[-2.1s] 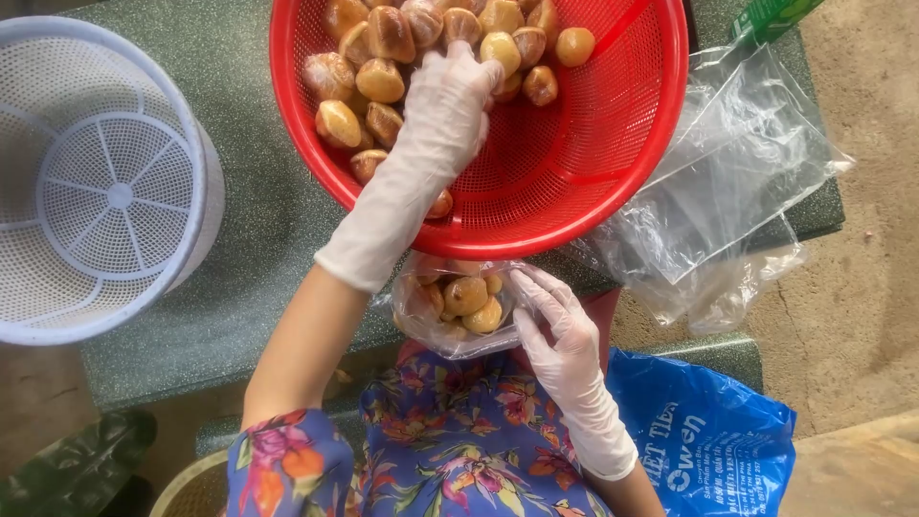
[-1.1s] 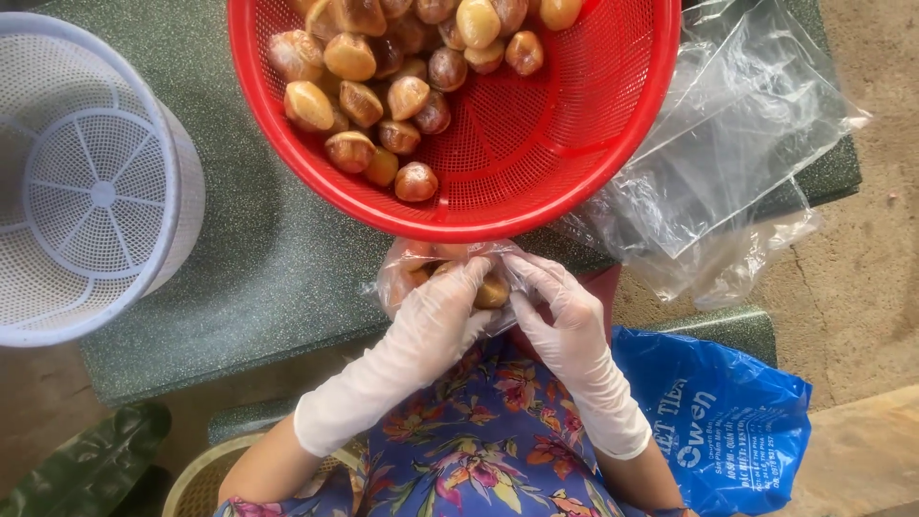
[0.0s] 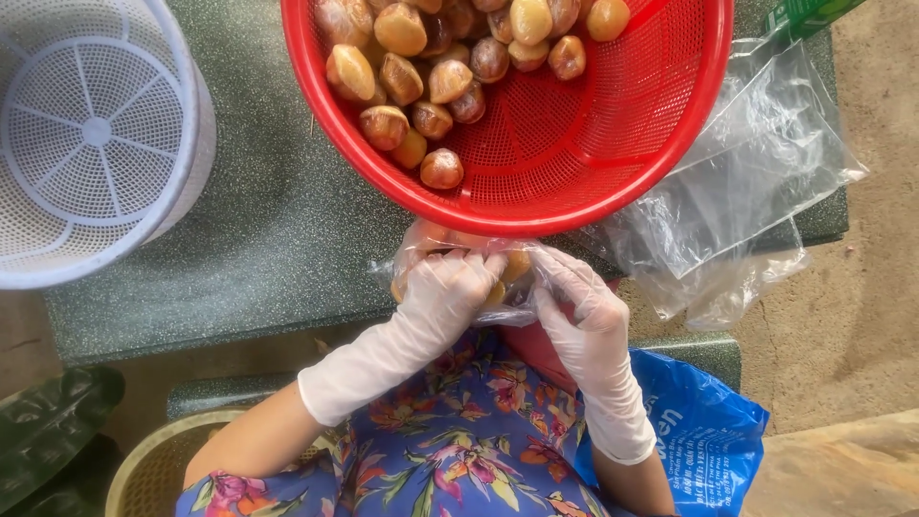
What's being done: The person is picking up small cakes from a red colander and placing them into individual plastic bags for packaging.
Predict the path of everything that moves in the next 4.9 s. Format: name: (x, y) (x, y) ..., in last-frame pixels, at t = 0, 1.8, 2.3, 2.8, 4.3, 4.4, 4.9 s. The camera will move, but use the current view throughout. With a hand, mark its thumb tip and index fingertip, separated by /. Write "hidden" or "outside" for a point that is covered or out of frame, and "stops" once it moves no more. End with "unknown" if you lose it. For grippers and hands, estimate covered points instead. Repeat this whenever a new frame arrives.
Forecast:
clear plastic bag of cakes: (462, 279) (458, 269) (457, 256) (454, 262) (487, 264) (482, 264) (476, 267)
left hand: (490, 262)/(495, 262) (465, 258)/(473, 235) (446, 265)/(465, 276) (478, 243)/(485, 248) (495, 252)/(493, 260) (494, 257)/(495, 262) (479, 254)/(484, 261)

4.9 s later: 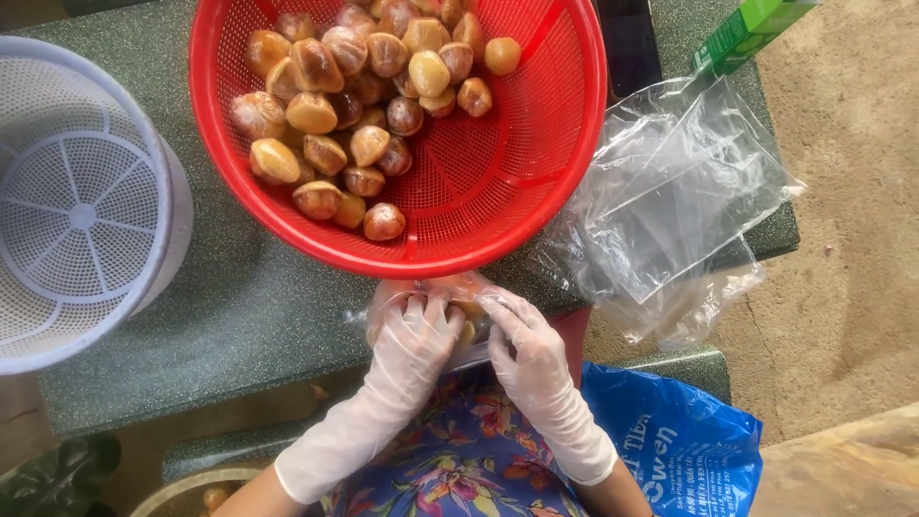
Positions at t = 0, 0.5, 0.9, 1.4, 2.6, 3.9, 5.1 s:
clear plastic bag of cakes: (438, 319) (448, 318) (449, 323) (451, 328) (467, 322) (458, 326) (459, 329)
small browned cake: (474, 96) (474, 96) (474, 96) (467, 91) (477, 354) hidden hidden
left hand: (441, 306)/(446, 312) (473, 371)/(472, 327) (438, 354)/(461, 354) (469, 131)/(481, 120) (472, 372)/(468, 362) (439, 359)/(449, 346) (431, 336)/(470, 313)
right hand: (502, 324)/(485, 294) (503, 330)/(494, 295) (519, 333)/(504, 291) (502, 349)/(500, 299) (483, 391)/(474, 387) (470, 384)/(466, 376) (485, 386)/(480, 382)

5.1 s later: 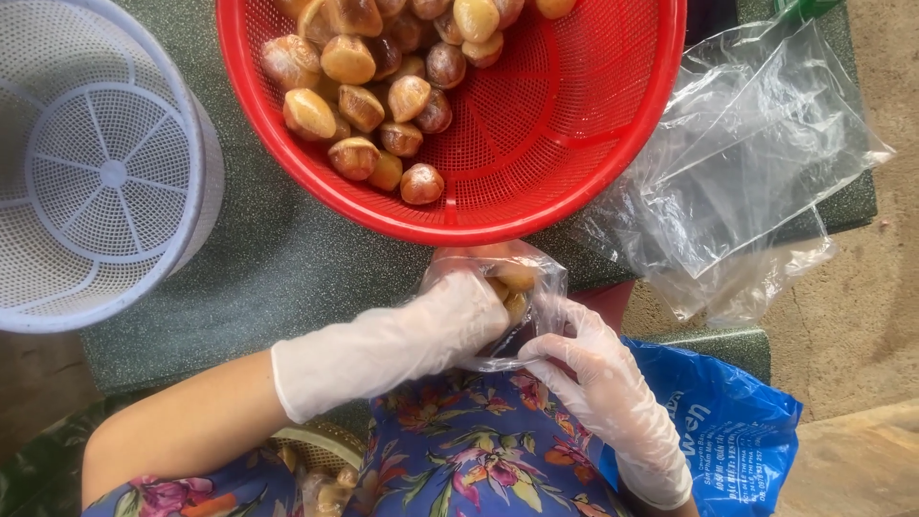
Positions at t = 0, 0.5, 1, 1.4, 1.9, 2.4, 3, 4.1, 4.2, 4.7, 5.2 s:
small golden cake: (408, 98) (408, 98) (408, 98) (427, 103) (455, 111) (519, 308) (527, 321) (526, 310) stops
left hand: (467, 308)/(508, 286) (483, 264)/(485, 258) (478, 303)/(489, 304) (442, 77)/(445, 81) (448, 125)/(457, 123) (519, 324)/(531, 295) (529, 304)/(530, 306) (498, 308)/(515, 304) (490, 322)/(485, 316) (406, 340)/(431, 330) (416, 307)/(443, 314)
right hand: (527, 363)/(522, 358) (533, 324)/(539, 323) (549, 338)/(535, 295) (553, 333)/(536, 300) (540, 332)/(539, 287) (558, 332)/(562, 278) (554, 335)/(548, 308) (556, 331)/(547, 319) (557, 329)/(545, 317) (569, 333)/(562, 293) (557, 295)/(543, 261)

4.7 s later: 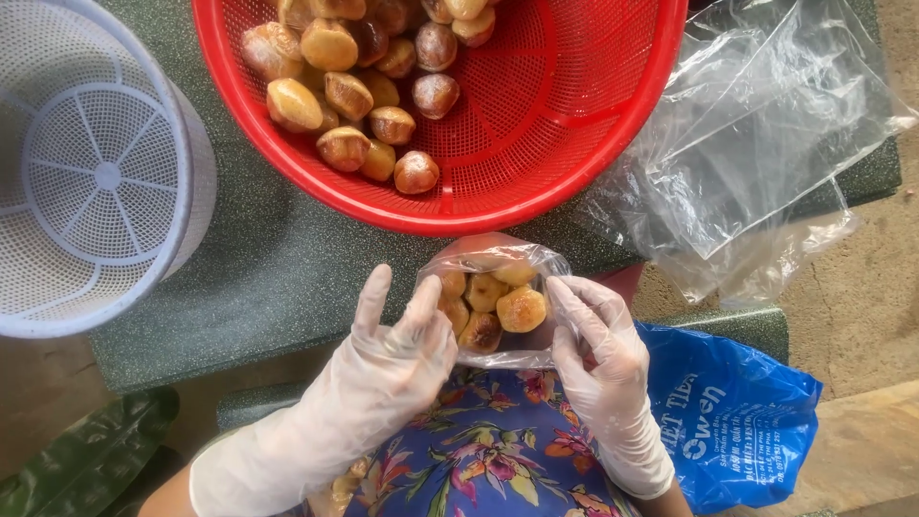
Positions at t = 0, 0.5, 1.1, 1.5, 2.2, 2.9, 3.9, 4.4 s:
left hand: (392, 340)/(419, 327) (403, 305)/(432, 311) (400, 272)/(436, 277) (393, 121)/(397, 134) (394, 132)/(405, 119) (502, 306)/(520, 302) (459, 326)/(465, 278) (441, 332)/(472, 285)
right hand: (564, 325)/(555, 285) (550, 287)/(533, 252) (570, 309)/(565, 265) (565, 314)/(563, 269) (567, 316)/(570, 269) (550, 317)/(553, 267) (497, 314)/(495, 303) (491, 310)/(500, 268)

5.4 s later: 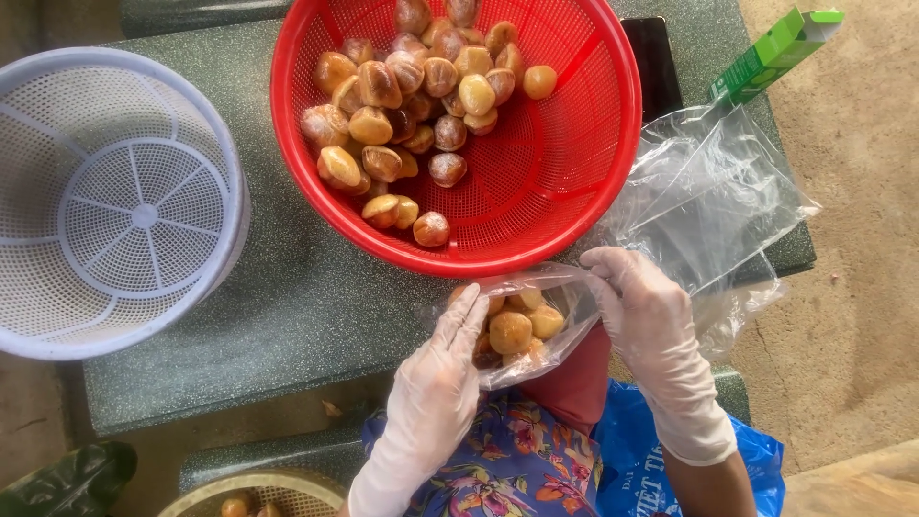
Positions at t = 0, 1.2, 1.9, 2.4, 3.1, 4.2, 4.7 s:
small sugar-dusted cake: (447, 168) (473, 193) hidden hidden hidden hidden hidden
small golden-brown cake: (381, 210) (381, 210) (381, 210) (381, 210) (381, 210) (406, 222) (533, 229)
left hand: (456, 362)/(483, 296) (473, 344)/(494, 290) (474, 342)/(492, 293) (470, 356)/(491, 303) (464, 354)/(487, 300) (483, 338)/(491, 303) (481, 314)/(504, 282)
right hand: (582, 278)/(586, 257) (482, 195)/(458, 184) (482, 320)/(490, 305) (487, 313)/(488, 294) (537, 310)/(533, 292) (406, 232)/(407, 233) (534, 239)/(519, 209)

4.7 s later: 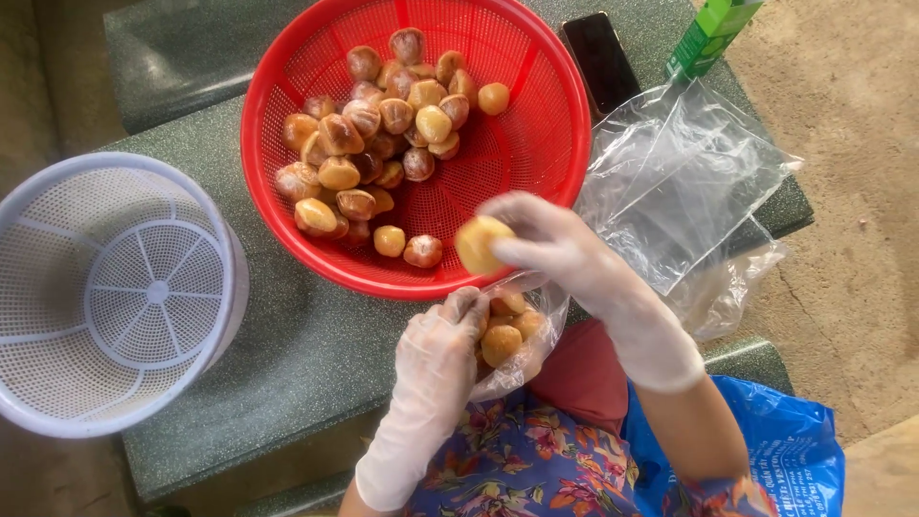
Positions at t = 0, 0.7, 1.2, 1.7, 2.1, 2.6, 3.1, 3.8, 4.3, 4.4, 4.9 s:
clear plastic bag of cakes: (511, 333) (504, 337) (510, 342) (498, 333) stops
small golden-brown cake: (484, 244) (497, 316) (507, 311) (496, 307) (487, 304) (486, 305) (488, 302) (483, 300) (488, 300) stops
small sugar-dusted cake: (422, 251) (422, 251) (422, 251) (422, 251) (422, 251) (427, 254) (451, 247) (528, 309) (532, 318) (531, 318) (528, 312)
left hand: (468, 329)/(484, 296) (449, 345)/(487, 293) (455, 334)/(491, 297) (496, 318)/(514, 301) (420, 242)/(434, 228) (433, 255)/(421, 252) (475, 286)/(475, 226) (561, 364)/(555, 326) (548, 337)/(542, 305) (534, 329)/(538, 304) (494, 375)/(511, 375)
right hand: (490, 253)/(476, 226) (510, 315)/(510, 291) (564, 332)/(544, 290) (572, 349)/(534, 307) (555, 337)/(538, 301) (563, 353)/(537, 304) (559, 346)/(541, 299) (559, 344)/(547, 298) (561, 345)/(545, 296) (561, 344)/(545, 295) (542, 336)/(537, 302)

